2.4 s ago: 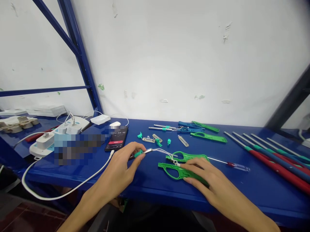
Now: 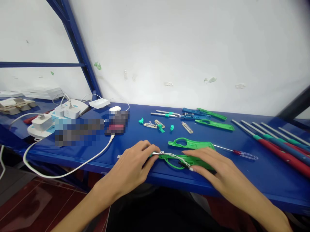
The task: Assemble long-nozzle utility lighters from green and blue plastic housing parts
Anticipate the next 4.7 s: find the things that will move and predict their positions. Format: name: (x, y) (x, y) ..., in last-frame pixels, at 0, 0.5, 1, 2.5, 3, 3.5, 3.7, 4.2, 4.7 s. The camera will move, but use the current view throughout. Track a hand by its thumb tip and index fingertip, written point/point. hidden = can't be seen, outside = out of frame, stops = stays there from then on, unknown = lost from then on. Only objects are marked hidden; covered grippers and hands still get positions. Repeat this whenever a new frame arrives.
left hand: (156, 154)/(161, 154) (156, 156)/(161, 155) (149, 156)/(162, 153) (145, 162)/(159, 154) (145, 160)/(159, 153) (142, 162)/(159, 153) stops

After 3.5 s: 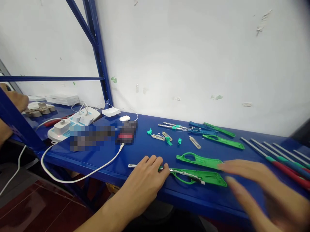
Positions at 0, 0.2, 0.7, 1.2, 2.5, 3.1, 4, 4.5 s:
left hand: (151, 174)/(168, 166) (151, 174)/(168, 166) (152, 173)/(168, 166) (151, 172)/(168, 166) (151, 173)/(168, 166) (150, 173)/(168, 166) (163, 170)/(172, 164) (178, 174)/(182, 175)

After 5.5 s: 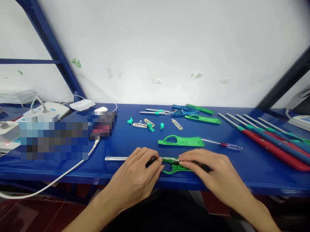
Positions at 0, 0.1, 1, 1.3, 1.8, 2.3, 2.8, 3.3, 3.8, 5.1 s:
metal nozzle tube with teal collar and wires: (149, 159) (149, 159) (149, 162) (148, 163) stops

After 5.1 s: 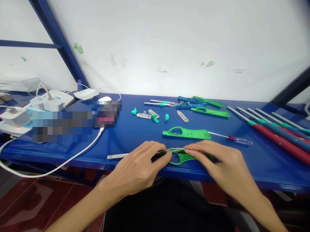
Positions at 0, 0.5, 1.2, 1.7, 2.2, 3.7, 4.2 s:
metal nozzle tube with teal collar and wires: (153, 153) (153, 153) (153, 153) (153, 151) (152, 150) (147, 150) (147, 149)
left hand: (160, 159)/(171, 156) (159, 159)/(172, 155) (160, 159)/(172, 154) (159, 156)/(173, 153) (165, 156)/(170, 151) (183, 170)/(191, 160) (182, 169)/(190, 159)
right hand: (190, 151)/(185, 150) (190, 151)/(185, 150) (190, 151)/(185, 151) (190, 151)/(185, 152) (190, 153)/(185, 153) (197, 164)/(184, 154) (200, 160)/(196, 157)

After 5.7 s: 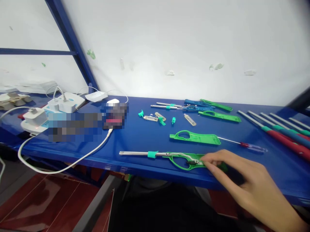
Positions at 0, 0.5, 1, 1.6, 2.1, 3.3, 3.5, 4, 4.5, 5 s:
metal nozzle tube with teal collar and wires: (155, 155) (155, 155) (154, 154) (158, 153) (150, 154) (157, 152) (158, 152) (161, 151) (159, 153) (159, 152)
small teal plastic trigger: (162, 121) (162, 121) (162, 121) (175, 126) (188, 169) (178, 147) (180, 147) (183, 156) (181, 153) (186, 160)
right hand: (208, 168)/(204, 165) (206, 167)/(201, 161) (204, 163)/(197, 158) (202, 164)/(194, 158) (198, 162)/(191, 161) (196, 154)/(195, 157) (198, 154)/(198, 157) (198, 154)/(197, 158) (199, 158)/(197, 158) (199, 158)/(195, 156)

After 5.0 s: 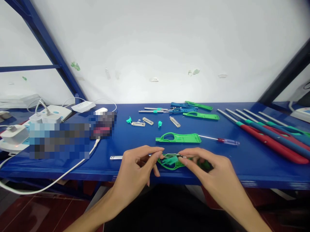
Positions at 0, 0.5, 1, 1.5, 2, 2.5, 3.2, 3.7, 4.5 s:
small teal plastic trigger: (169, 161) (172, 162) (173, 160) (161, 148) (153, 150) (155, 147) (166, 154) (168, 152) (170, 154)
left hand: (161, 151)/(166, 151) (168, 163)/(175, 157) (166, 159)/(173, 161) (159, 144)/(159, 151) (152, 144)/(164, 144) (157, 148)/(160, 138) (166, 158)/(161, 162) (163, 153)/(167, 152) (165, 158)/(171, 157)

